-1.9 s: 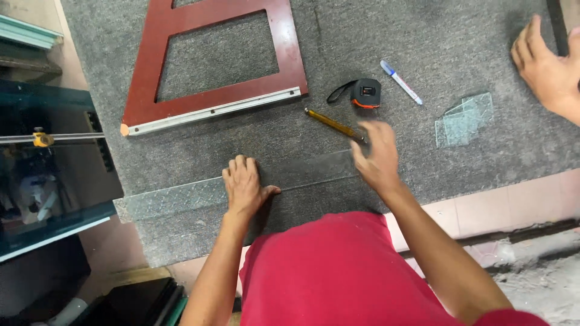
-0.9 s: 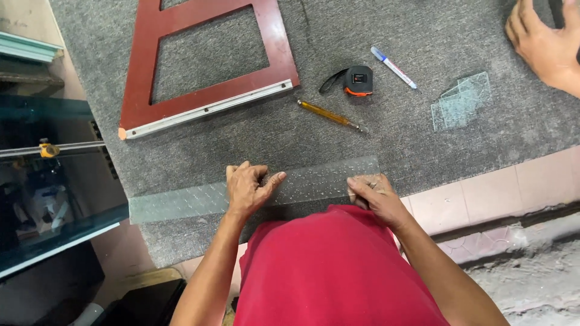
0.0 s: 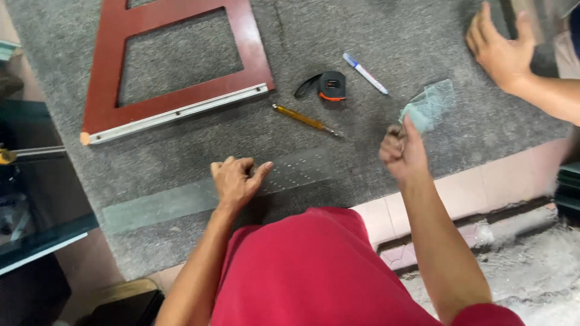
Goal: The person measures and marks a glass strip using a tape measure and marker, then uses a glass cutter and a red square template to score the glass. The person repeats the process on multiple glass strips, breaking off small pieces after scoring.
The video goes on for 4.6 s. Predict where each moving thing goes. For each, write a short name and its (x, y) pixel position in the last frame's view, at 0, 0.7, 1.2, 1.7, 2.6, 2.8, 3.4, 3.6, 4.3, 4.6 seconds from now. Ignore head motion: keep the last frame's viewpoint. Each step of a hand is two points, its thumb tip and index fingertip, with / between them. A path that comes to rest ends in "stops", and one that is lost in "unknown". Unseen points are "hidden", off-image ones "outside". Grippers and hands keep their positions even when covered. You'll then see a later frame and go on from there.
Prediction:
black and orange tape measure: (332, 86) (332, 86) (332, 86) (332, 86) (307, 129) (282, 186) (248, 222) (224, 222) (220, 194) (257, 189)
white marker with blue cap: (365, 73) (365, 73) (365, 73) (362, 71) (325, 122) (296, 180) (281, 224) (298, 224) (331, 176) (322, 182)
left hand: (272, 164)/(252, 180) (277, 166)/(258, 181) (286, 166)/(270, 170) (245, 171)/(224, 158) (288, 184)/(254, 145) (295, 200)/(276, 153) (257, 225)/(248, 209) (239, 222)/(218, 211) (237, 189)/(207, 185) (271, 186)/(243, 180)
right hand: (397, 120)/(386, 136) (312, 176)/(316, 198) (368, 144)/(361, 160) (375, 84)/(380, 78) (296, 146)/(305, 116) (275, 197)/(275, 175) (266, 223)/(273, 221) (282, 221)/(297, 216) (314, 169)/(322, 170) (303, 179)/(315, 180)

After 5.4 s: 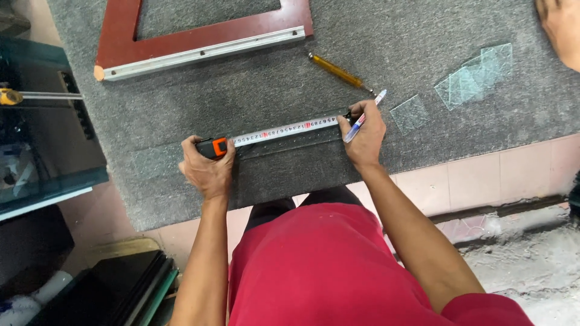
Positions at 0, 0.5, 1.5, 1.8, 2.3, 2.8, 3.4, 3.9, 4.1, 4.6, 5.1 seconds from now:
black and orange tape measure: (212, 148) (224, 144) (224, 147) (223, 147) (224, 147) (223, 145) (224, 144) (225, 145) (226, 144) (258, 68) outside
white marker with blue cap: (364, 116) (368, 123) (349, 154) (346, 153) (347, 153) (327, 160) (319, 156) (319, 155) (334, 161) (391, 88) (381, 63)
left hand: (232, 141)/(200, 139) (248, 139)/(209, 135) (252, 141)/(210, 137) (252, 141)/(210, 137) (252, 142)/(210, 136) (251, 140)/(210, 136) (251, 140)/(210, 136) (251, 141)/(210, 135) (251, 141)/(210, 135) (280, 70)/(245, 56) (374, 6)/outside
right hand: (339, 116)/(353, 113) (350, 117)/(353, 111) (329, 136)/(329, 136) (327, 134)/(328, 134) (326, 134)/(327, 134) (306, 142)/(305, 142) (298, 140)/(297, 139) (298, 140)/(297, 140) (310, 143)/(309, 142) (390, 88)/(397, 77) (383, 51)/(391, 45)

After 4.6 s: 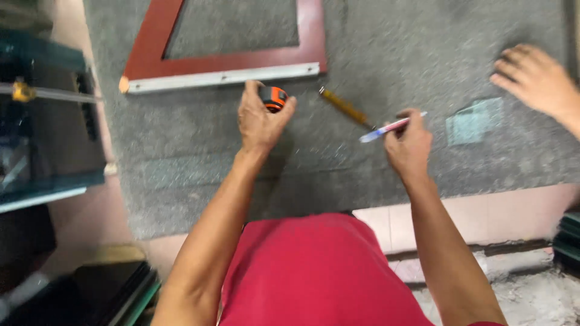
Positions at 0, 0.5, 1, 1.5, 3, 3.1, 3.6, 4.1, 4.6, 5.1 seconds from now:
red triangular square template: (231, 23) (231, 23) (231, 6) (232, 75) (246, 89) (244, 89) (245, 89) (243, 88) (248, 88) (249, 89)
black and orange tape measure: (273, 98) (373, 40) stops
white marker with blue cap: (391, 127) (385, 102) (391, 98) stops
amber-handled glass cutter: (349, 110) (349, 110) (345, 112) (364, 186) (342, 174) (340, 175) (341, 173) (378, 204) (373, 188) (364, 179)
left hand: (293, 102)/(263, 87) (381, 54)/(372, 16) (254, 98)/(234, 57) (245, 179)/(233, 146) (257, 191)/(244, 167) (255, 192)/(243, 168) (250, 192)/(234, 165) (252, 192)/(231, 167) stops
right hand: (390, 128)/(397, 119) (386, 94)/(394, 89) (349, 121)/(350, 110) (352, 190)/(355, 189) (326, 180)/(326, 181) (325, 180)/(325, 180) (326, 178)/(326, 182) (363, 193)/(360, 191) (356, 171)/(355, 172) (345, 168)/(346, 164)

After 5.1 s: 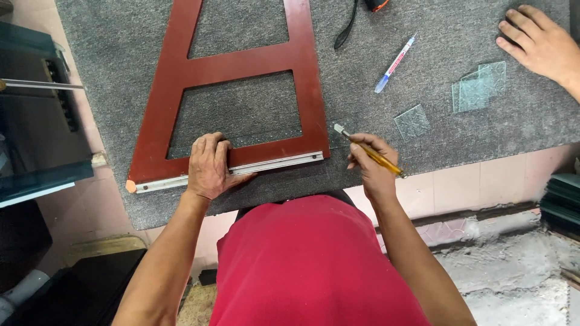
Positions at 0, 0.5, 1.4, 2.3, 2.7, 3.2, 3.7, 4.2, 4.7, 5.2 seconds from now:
red triangular square template: (238, 64) (238, 65) (239, 67) (221, 78) (216, 73) (210, 68) stops
amber-handled glass cutter: (372, 152) (354, 152) (350, 175) (323, 169) (318, 160) (316, 152) stops
left hand: (254, 170)/(228, 150) (255, 170)/(228, 150) (252, 174)/(230, 150) (232, 187)/(209, 164) (228, 181)/(204, 159) (227, 176)/(201, 155) stops
right hand: (351, 142)/(352, 137) (336, 138)/(338, 136) (338, 163)/(345, 167) (311, 175)/(309, 178) (302, 166)/(301, 168) (301, 157)/(299, 162) stops

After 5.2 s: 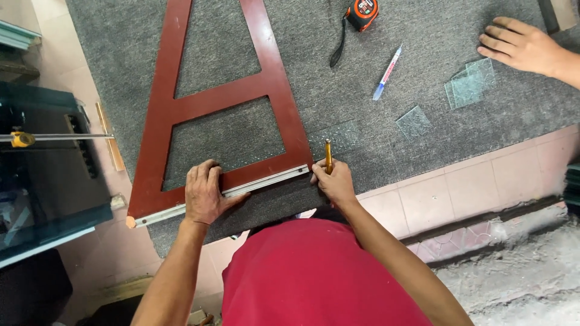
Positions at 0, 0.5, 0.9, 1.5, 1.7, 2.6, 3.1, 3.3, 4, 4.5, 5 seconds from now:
long patterned glass strip: (254, 158) (254, 158) (254, 158) (254, 158) (254, 158) (254, 158) (266, 163) (267, 162) (277, 163) (283, 160) (267, 163)
red triangular square template: (219, 98) (218, 97) (217, 98) (218, 96) (217, 96) outside outside stops
amber-handled glass cutter: (329, 158) (353, 161) (336, 156) (325, 156) (331, 179) (369, 150) (361, 85) (353, 57) (353, 80) stops
left hand: (246, 192)/(220, 175) (246, 192)/(219, 175) (247, 193)/(218, 165) (249, 192)/(218, 163) (249, 194)/(219, 162) (229, 103)/(211, 86) (291, 154)/(272, 142) (293, 156)/(271, 142) (301, 145)/(284, 159) (302, 142)/(286, 156) (306, 138)/(293, 153)
right hand: (313, 166)/(312, 172) (334, 156)/(329, 164) (324, 148)/(326, 143) (317, 146)/(322, 151) (323, 168)/(329, 172) (370, 153)/(365, 151) (360, 95)/(359, 86) (351, 70)/(350, 60) (364, 146)/(358, 159) (355, 148)/(360, 166) (409, 112)/(402, 128)

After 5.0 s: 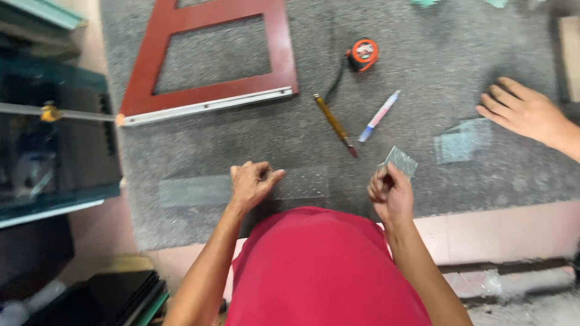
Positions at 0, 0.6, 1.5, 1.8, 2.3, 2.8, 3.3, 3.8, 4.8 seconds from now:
long patterned glass strip: (245, 187) (270, 185) (258, 181) stops
black and orange tape measure: (362, 54) (362, 54) (362, 54) (362, 54) (361, 47) (347, 105) (295, 204) (298, 235) (222, 182)
white marker with blue cap: (379, 116) (379, 116) (379, 116) (377, 112) (369, 43) (367, 112) (331, 176) (330, 222) (349, 165)
left hand: (284, 170)/(271, 181) (311, 172)/(297, 180) (307, 169)/(296, 153) (266, 175)/(244, 162) (259, 201)/(227, 191) (242, 214)/(225, 194) (267, 196)/(291, 198) (285, 249)/(296, 214) (238, 185)/(227, 183)
right hand: (389, 164)/(380, 177) (331, 189)/(332, 205) (380, 156)/(379, 148) (384, 110)/(385, 105) (352, 56)/(366, 19) (329, 123)/(329, 104) (314, 196)/(308, 169) (311, 244)/(313, 226) (327, 166)/(337, 161)

